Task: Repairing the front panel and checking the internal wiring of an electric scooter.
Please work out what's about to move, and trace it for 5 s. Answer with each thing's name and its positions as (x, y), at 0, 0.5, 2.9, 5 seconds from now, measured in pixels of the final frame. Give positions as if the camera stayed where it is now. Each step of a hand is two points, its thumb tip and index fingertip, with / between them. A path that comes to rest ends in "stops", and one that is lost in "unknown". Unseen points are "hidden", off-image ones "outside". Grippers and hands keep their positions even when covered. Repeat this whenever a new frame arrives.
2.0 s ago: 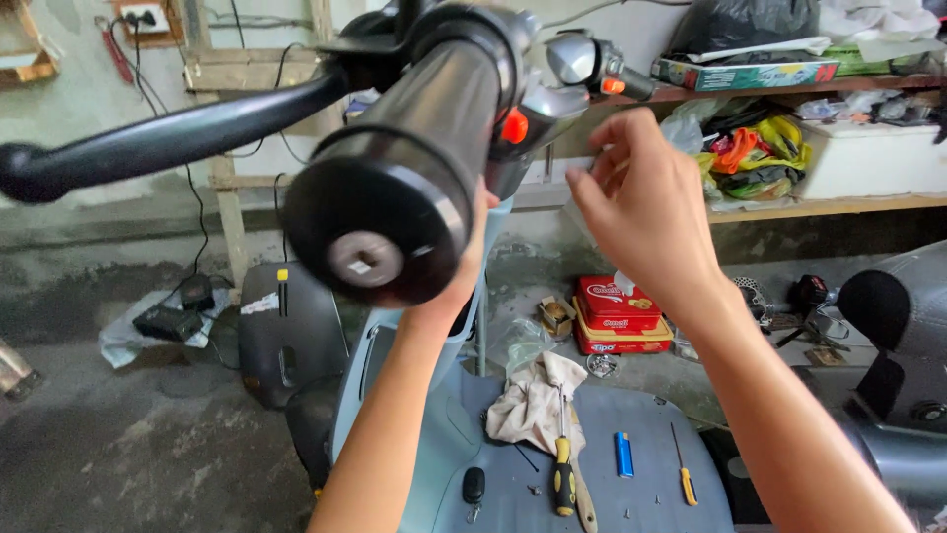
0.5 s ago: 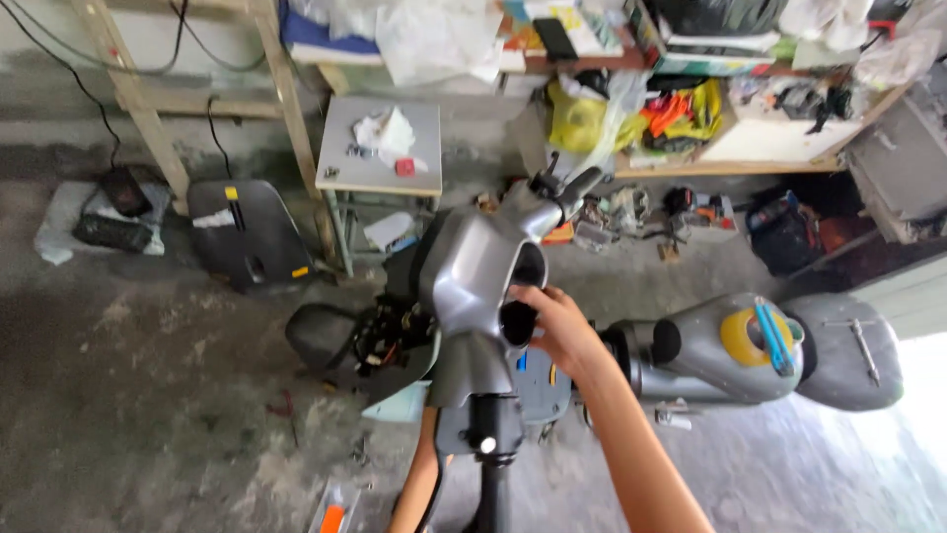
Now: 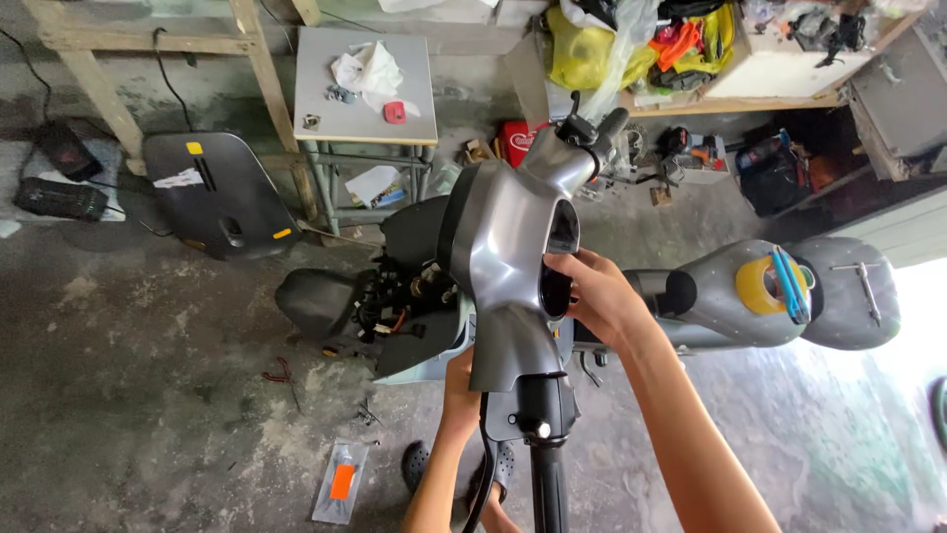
scooter handlebar with silver display cover: (515, 244) (512, 247) (438, 151) (509, 250)
left hand: (505, 369)/(505, 358) (488, 365)/(486, 369) (328, 450)/(336, 446) unknown
right hand: (552, 257)/(546, 253) (585, 311)/(588, 274) unknown

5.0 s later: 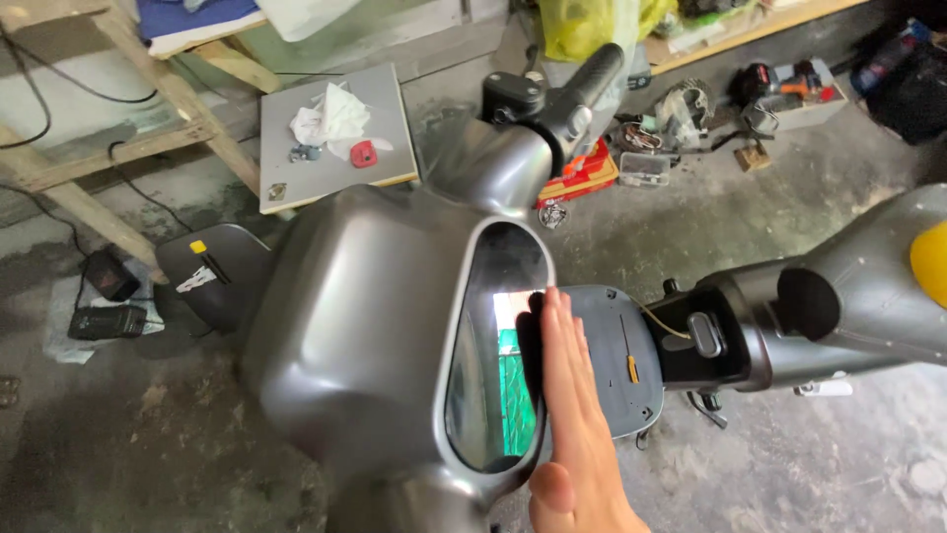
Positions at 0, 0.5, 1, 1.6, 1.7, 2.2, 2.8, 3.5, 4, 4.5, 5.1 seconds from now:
black-handled screwdriver: hidden hidden hidden (412, 443) (414, 448) (427, 449) (445, 449) hidden hidden hidden (491, 435)
scooter handlebar with silver display cover: (422, 333) (410, 331) (375, 308) (463, 429) (463, 429) (448, 438) (447, 430) (445, 441) (458, 457) (496, 479) (546, 470)
right hand: (560, 484)/(558, 307) outside/(544, 390) (486, 490)/(522, 418) (487, 441)/(522, 447) (484, 452)/(530, 477) (462, 453)/(459, 471) (479, 439)/(461, 455) (472, 441)/(463, 465) (484, 452)/(479, 477) (514, 466)/(513, 495) (534, 453)/(563, 493)

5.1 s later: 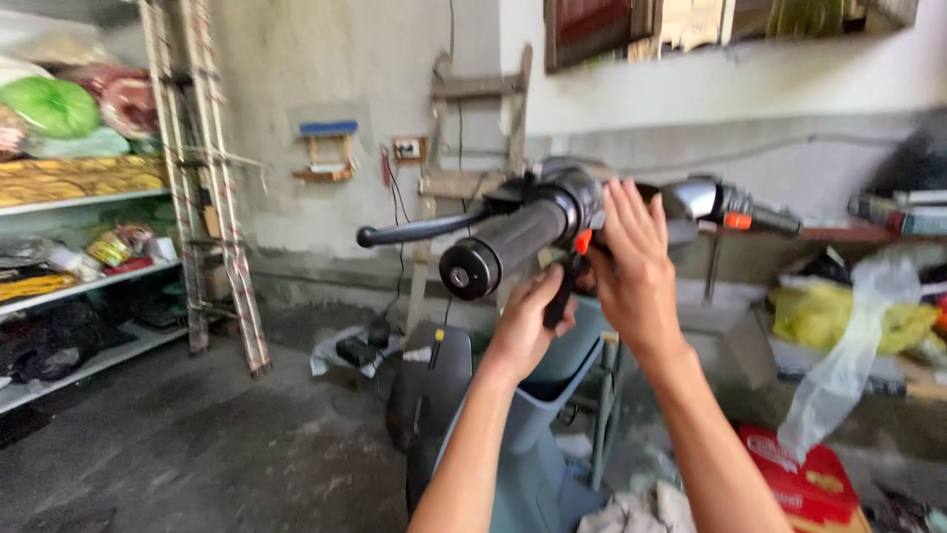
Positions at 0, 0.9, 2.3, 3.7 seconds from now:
black-handled screwdriver: (562, 289) (563, 269) (568, 261) (570, 275)
scooter handlebar with silver display cover: (599, 200) (608, 206) (598, 207) (609, 225)
left hand: (558, 269)/(571, 277) (575, 279)/(572, 263) (573, 275)/(585, 288) (568, 292)/(577, 292)
right hand: (594, 247)/(605, 187) (589, 254)/(604, 195) (595, 249)/(599, 192) (629, 287)/(638, 212)

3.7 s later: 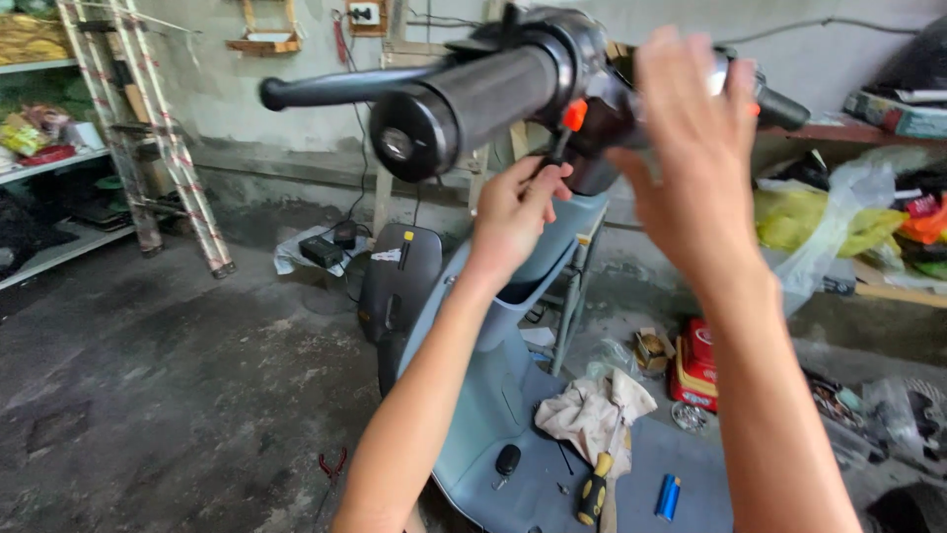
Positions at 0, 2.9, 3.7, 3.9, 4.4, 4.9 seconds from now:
black-handled screwdriver: (558, 148) (682, 294) (680, 190) (681, 190) (664, 201) hidden
scooter handlebar with silver display cover: (607, 81) (607, 81) (607, 81) (607, 81) (607, 81) (615, 118)
left hand: (553, 168)/(564, 170) (676, 325)/(687, 336) (673, 180)/(684, 194) (672, 180)/(686, 193) (659, 185)/(673, 187) (637, 188)/(657, 176)
right hand: (626, 159)/(651, 52) (697, 255)/(678, 252) (700, 140)/(681, 135) (700, 144)/(684, 138) (721, 175)/(765, 117) (692, 169)/(723, 127)

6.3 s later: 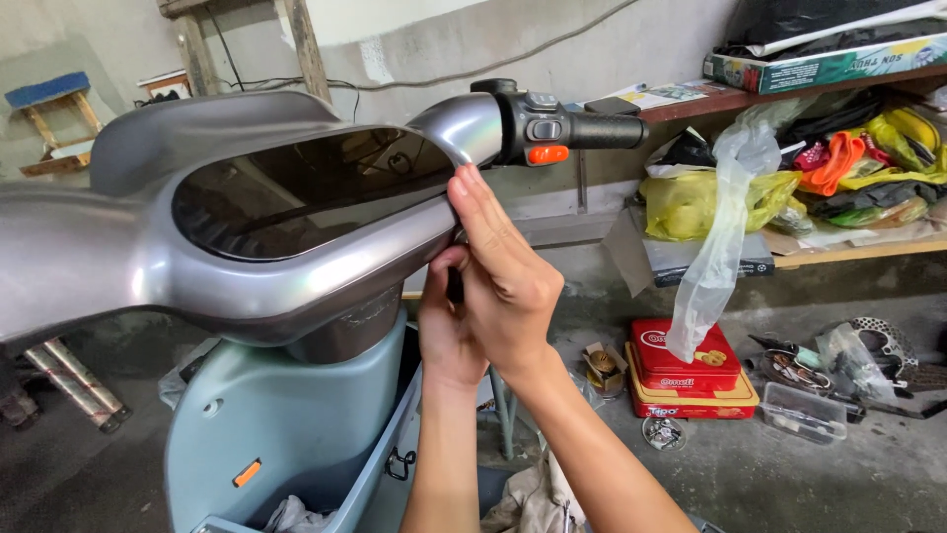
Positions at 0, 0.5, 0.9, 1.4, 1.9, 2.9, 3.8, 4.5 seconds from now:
scooter handlebar with silver display cover: (308, 195) (313, 196) (309, 197) (324, 195) (332, 193) (337, 192) (325, 197) (315, 200)
left hand: (436, 266)/(462, 242) (439, 263)/(464, 235) (439, 267)/(450, 258) (427, 269)/(450, 258) (433, 270)/(453, 266) (461, 253)/(474, 232) (437, 270)/(459, 263) (463, 252)/(460, 240)

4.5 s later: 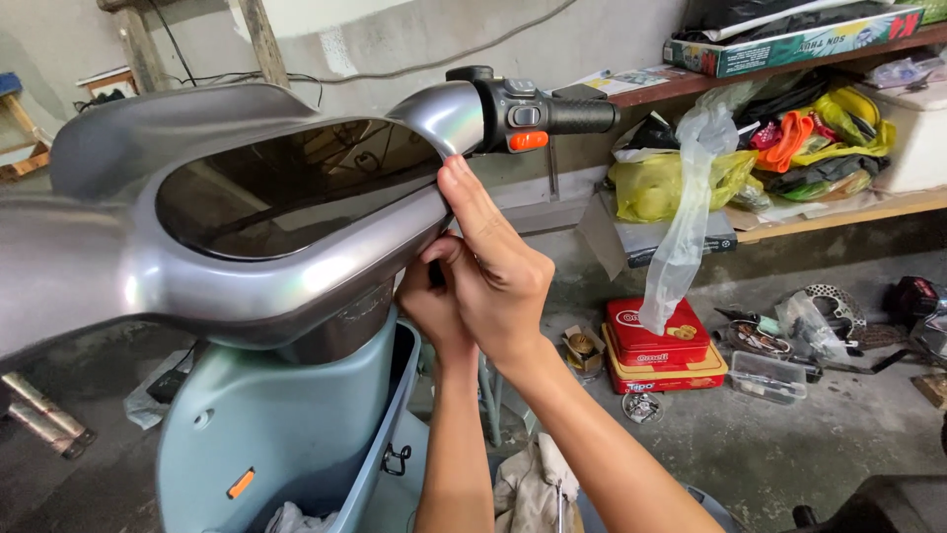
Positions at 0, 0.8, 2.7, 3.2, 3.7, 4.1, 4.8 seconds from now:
black-handled screwdriver: (436, 272) (480, 460) hidden hidden hidden hidden hidden
scooter handlebar with silver display cover: (293, 192) hidden (241, 235) (276, 295) (324, 376) (241, 309) (204, 297)
left hand: (451, 239)/(447, 227) (493, 460)/(494, 462) unknown
right hand: (449, 238)/(447, 171) outside/(733, 505) unknown

